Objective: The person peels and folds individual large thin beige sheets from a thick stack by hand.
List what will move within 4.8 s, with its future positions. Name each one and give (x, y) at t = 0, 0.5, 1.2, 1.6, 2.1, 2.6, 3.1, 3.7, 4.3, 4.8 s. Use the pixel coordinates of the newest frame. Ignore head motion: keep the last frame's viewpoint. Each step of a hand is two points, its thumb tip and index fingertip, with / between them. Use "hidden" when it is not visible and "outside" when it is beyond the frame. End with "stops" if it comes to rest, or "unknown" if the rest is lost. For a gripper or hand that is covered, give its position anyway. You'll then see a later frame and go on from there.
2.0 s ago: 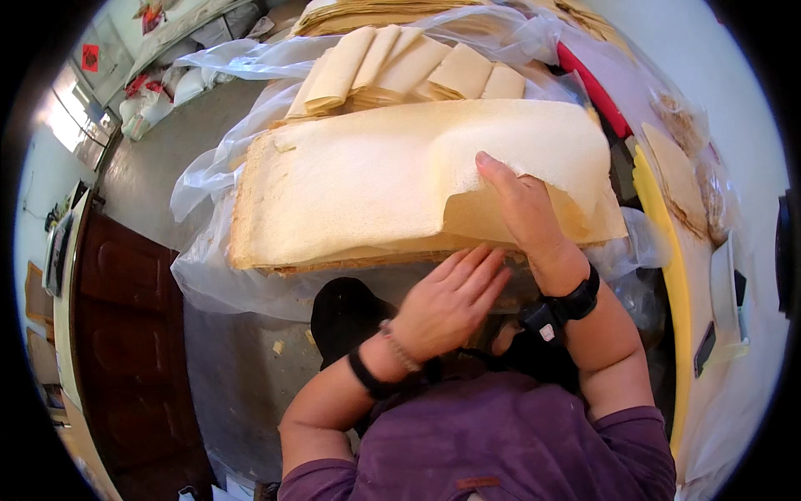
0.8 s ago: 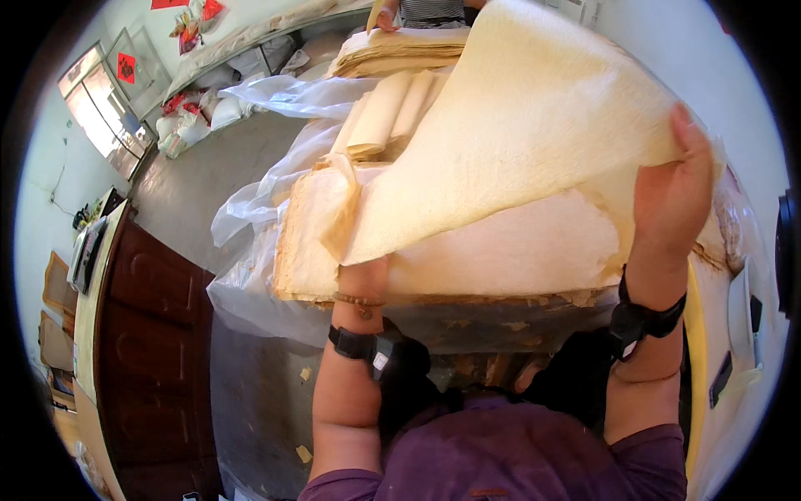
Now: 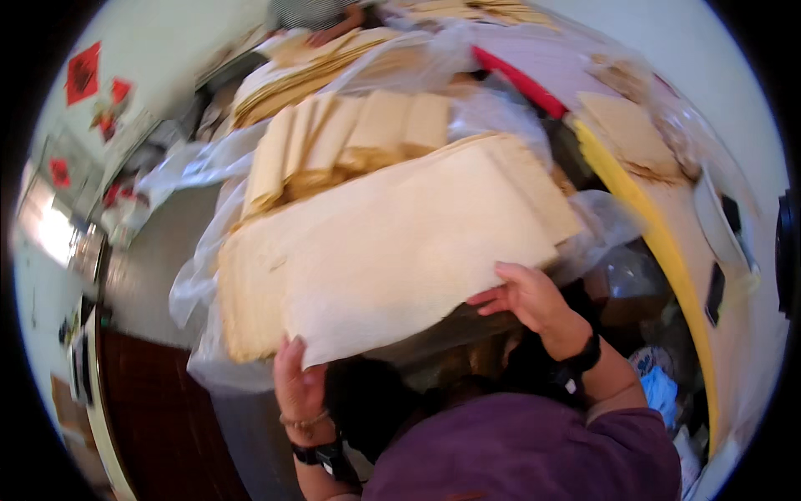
large thin beige sheet: (407, 257) (464, 173) (503, 200) stops
small tan sheet piece: hidden hidden hidden hidden hidden (618, 162) (612, 166) (607, 188) (471, 104) (199, 179)
small tan sheet piece with darker edge: (628, 135) (628, 135) (628, 135) (625, 117) (632, 134) (648, 153) (654, 157) (677, 164) (674, 123) (620, 160)
left hand: (296, 341)/(295, 318) (243, 318)/(243, 305) (276, 294)/(260, 281) (339, 284)/(335, 263) (389, 281)/(390, 265) (423, 285)/(428, 269) (624, 186)/(618, 181) (631, 181)/(629, 181) (500, 78)/(494, 66) (180, 214)/(181, 189)
right hand: (501, 260)/(480, 262) (528, 205)/(506, 204) (612, 136)/(620, 135) (616, 139)/(620, 143) (660, 152)/(659, 155) (660, 210)/(669, 217) (663, 218)/(672, 229) (679, 197)/(682, 189) (708, 152)/(702, 153) (677, 175)/(676, 173)

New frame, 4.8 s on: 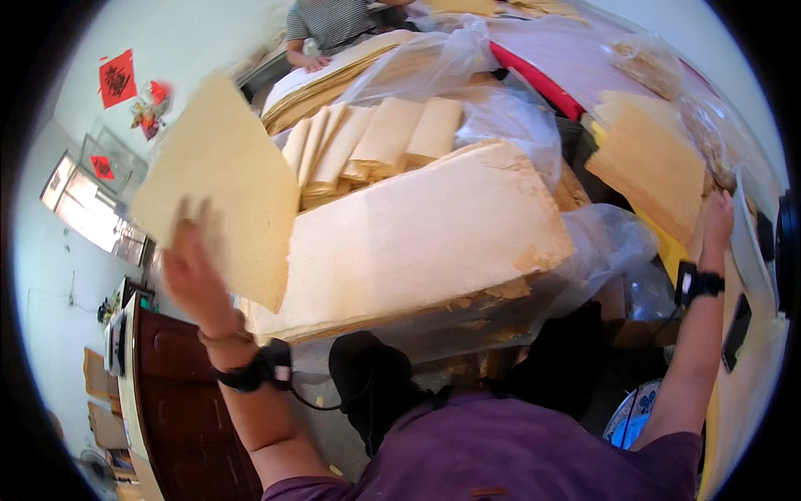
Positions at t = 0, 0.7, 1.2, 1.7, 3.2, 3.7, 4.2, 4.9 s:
large thin beige sheet: (400, 244) (400, 244) (400, 244) (400, 244) (445, 234) (358, 228) (338, 246) (318, 272)
small tan sheet piece: (225, 188) (384, 254) (370, 244) (370, 244) (370, 244) (370, 244) (370, 244) hidden
left hand: (191, 232)/(193, 211) (406, 296)/(414, 276) (414, 306)/(409, 273) (419, 302)/(410, 272) (400, 297)/(393, 270) (376, 289)/(370, 263) (294, 258)/(301, 245) (280, 267)/(270, 255)
right hand: (710, 188)/(710, 186) (584, 292)/(577, 285) (561, 275)/(554, 269) (566, 251)/(564, 252) (528, 232)/(525, 238) (396, 249)/(389, 239) (323, 304)/(320, 282) (394, 243)/(405, 238)

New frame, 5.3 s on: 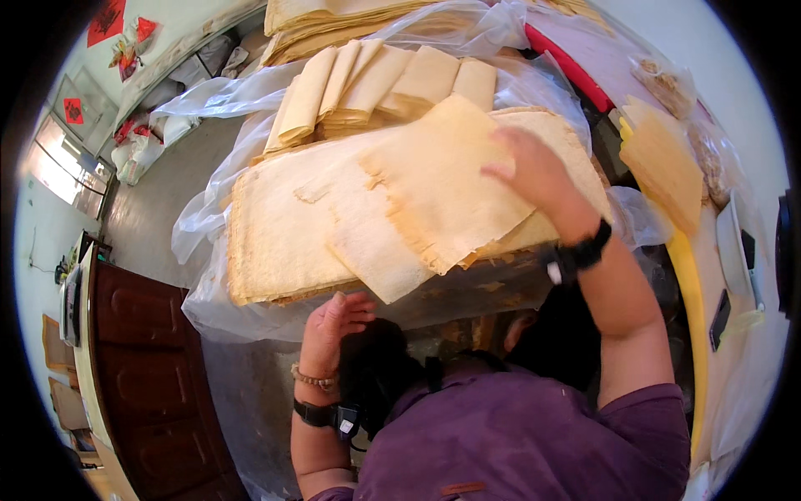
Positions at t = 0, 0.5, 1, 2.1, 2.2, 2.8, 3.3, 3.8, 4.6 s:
large thin beige sheet: (425, 194) (466, 195) (504, 211) (502, 180) (508, 179) (505, 208) (515, 196) (497, 194) (337, 71)
left hand: (338, 288)/(360, 301) (460, 299)/(472, 300) (400, 310)/(425, 278) (455, 187)/(453, 150) (471, 210)/(480, 172) (416, 198)/(415, 201) (503, 235)/(507, 187) (459, 228)/(471, 196) (355, 109)/(335, 95)
right hand: (491, 181)/(498, 138) (494, 266)/(491, 223) (554, 258)/(550, 245) (516, 236)/(522, 194) (521, 241)/(523, 198) (563, 190)/(564, 189) (541, 177)/(553, 173) (517, 200)/(511, 168) (595, 160)/(585, 152)

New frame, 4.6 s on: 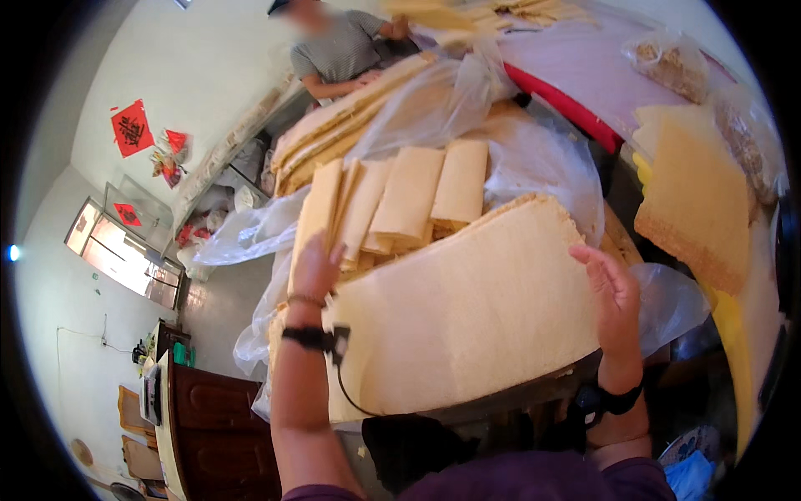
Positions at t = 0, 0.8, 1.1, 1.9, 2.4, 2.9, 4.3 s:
large thin beige sheet with small hole: (457, 313) (457, 313) (457, 313) (458, 308) (455, 306) (446, 298) (424, 293)
left hand: (348, 249)/(330, 235) (427, 392)/(424, 360) (421, 391)/(420, 363) (570, 333)/(567, 329) (579, 322)/(578, 316) (527, 295)/(525, 289) (399, 305)/(398, 288)
right hand: (589, 262)/(578, 250) (639, 310)/(624, 307) (617, 321)/(608, 316) (598, 326)/(598, 304) (583, 323)/(597, 293) (592, 323)/(606, 291) (528, 274)/(522, 251)

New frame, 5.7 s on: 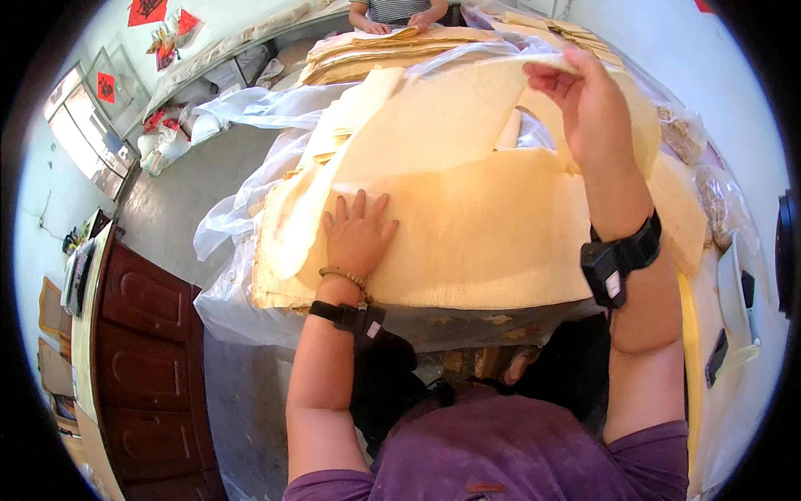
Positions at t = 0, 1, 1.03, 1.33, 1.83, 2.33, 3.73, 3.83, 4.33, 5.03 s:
small tan sheet piece with darker edge: (676, 213) (676, 213) (676, 213) (676, 213) (676, 213) (677, 203) (439, 224) (438, 227) (439, 228) (454, 224)
large thin beige sheet with small hole: (451, 125) (481, 242) (476, 240) (471, 232) (485, 218) (321, 231) stops
left hand: (392, 223)/(380, 197) (378, 262)/(357, 223) (403, 281)/(384, 233) (393, 334)/(399, 289) (333, 291)/(344, 268) (333, 295)/(342, 272) (433, 297)/(427, 262) (437, 298)/(431, 263) (434, 277)/(433, 252) (435, 275)/(443, 249)
right hand: (569, 49)/(539, 56) (612, 233)/(599, 230) (610, 243)/(597, 238) (578, 256)/(562, 251) (595, 269)/(587, 274) (674, 232)/(670, 222) (509, 209)/(493, 219) (505, 209)/(489, 218) (506, 209)/(490, 217) (550, 223)/(535, 210)

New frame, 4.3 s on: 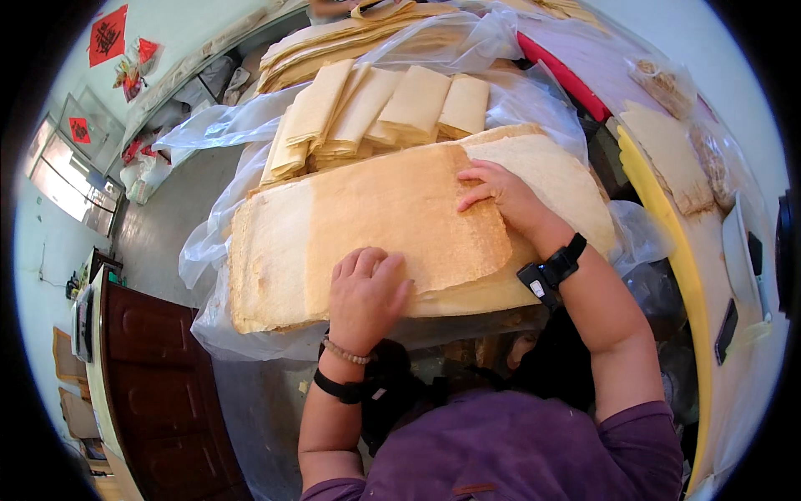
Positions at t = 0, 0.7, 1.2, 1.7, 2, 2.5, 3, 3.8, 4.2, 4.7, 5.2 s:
large thin beige sheet with small hole: (278, 250) (278, 250) (278, 250) (529, 204) (494, 168) (385, 195) (377, 227) (364, 219) (361, 231) (365, 229) (411, 213)
left hand: (404, 281)/(399, 256) (405, 279)/(409, 251) (405, 266)/(410, 240) (413, 266)/(414, 241) (413, 264)/(414, 240) (396, 271)/(401, 250) (319, 315)/(313, 310) (329, 275)/(314, 278) (323, 281)/(312, 291) (314, 287)/(309, 291) (355, 310)/(379, 315)
right hand: (479, 195)/(463, 205) (527, 207)/(508, 194) (592, 264)/(576, 258) (542, 224)/(535, 233) (467, 228)/(456, 225) (381, 266)/(387, 233) (390, 291)/(391, 248) (390, 289)/(389, 223) (400, 223)/(395, 185) (444, 220)/(445, 190) (421, 320)/(393, 265)

